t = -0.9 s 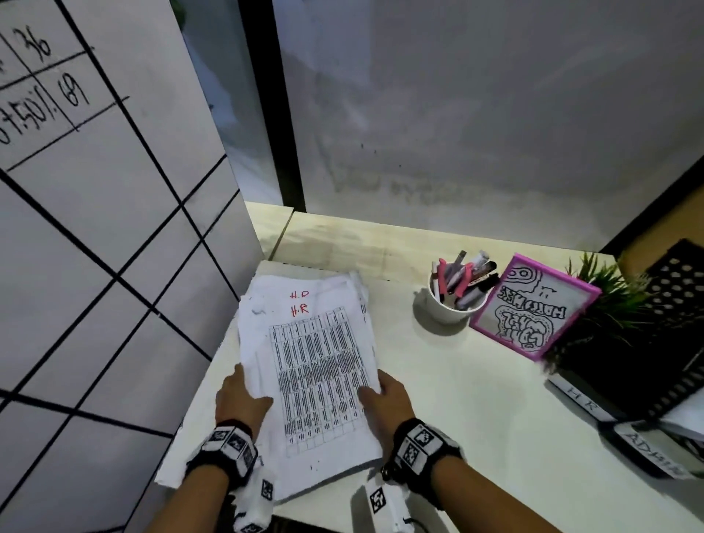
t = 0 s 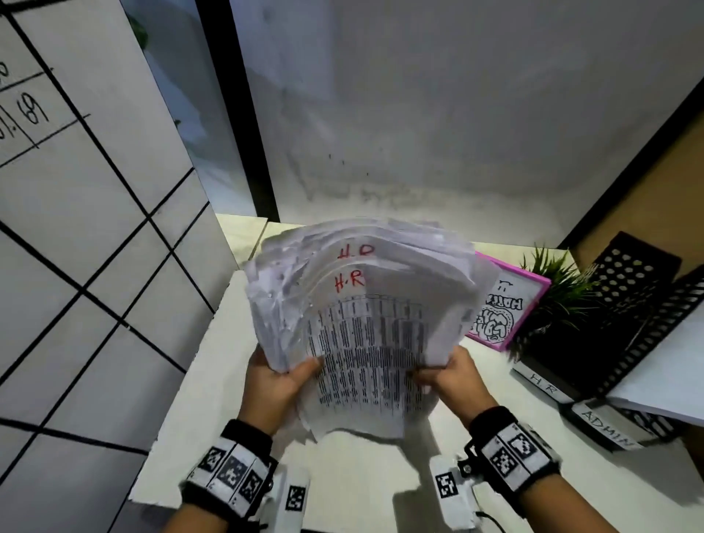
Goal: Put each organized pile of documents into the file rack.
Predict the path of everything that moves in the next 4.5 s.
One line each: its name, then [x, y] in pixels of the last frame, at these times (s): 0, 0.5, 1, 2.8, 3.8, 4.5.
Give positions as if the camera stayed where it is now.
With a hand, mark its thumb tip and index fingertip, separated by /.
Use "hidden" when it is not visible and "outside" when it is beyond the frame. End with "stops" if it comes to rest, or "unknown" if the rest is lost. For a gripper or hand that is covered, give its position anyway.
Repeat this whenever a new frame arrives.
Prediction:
stack of printed papers marked H.R in red: [366, 327] [369, 337] [363, 361] [615, 281] [626, 290] [622, 286]
left hand: [321, 366]/[310, 341] [317, 342]/[307, 325] [319, 359]/[309, 335] [610, 253]/[616, 249] [614, 282]/[602, 270] [610, 329]/[595, 266]
right hand: [411, 379]/[409, 355] [401, 364]/[416, 327] [395, 379]/[400, 338] [548, 407]/[545, 396] [574, 399]/[555, 385] [567, 404]/[555, 398]

